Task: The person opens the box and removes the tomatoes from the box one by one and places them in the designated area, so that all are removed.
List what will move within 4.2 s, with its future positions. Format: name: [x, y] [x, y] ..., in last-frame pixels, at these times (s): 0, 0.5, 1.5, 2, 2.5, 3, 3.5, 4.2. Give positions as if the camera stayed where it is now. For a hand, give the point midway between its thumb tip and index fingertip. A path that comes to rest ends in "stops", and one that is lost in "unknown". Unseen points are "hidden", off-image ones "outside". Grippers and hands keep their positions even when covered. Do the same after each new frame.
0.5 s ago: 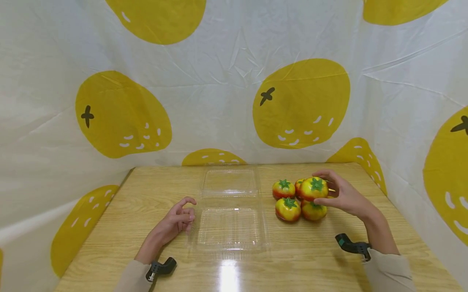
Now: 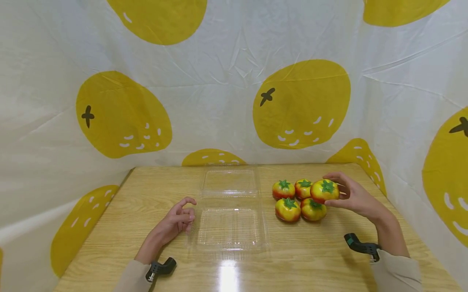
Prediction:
yellow-red tomato with green stem: [325, 191] [331, 193] [340, 200] [342, 203] [340, 208] stops
right hand: [330, 190] [338, 192] [348, 198] [349, 202] [347, 205] stops

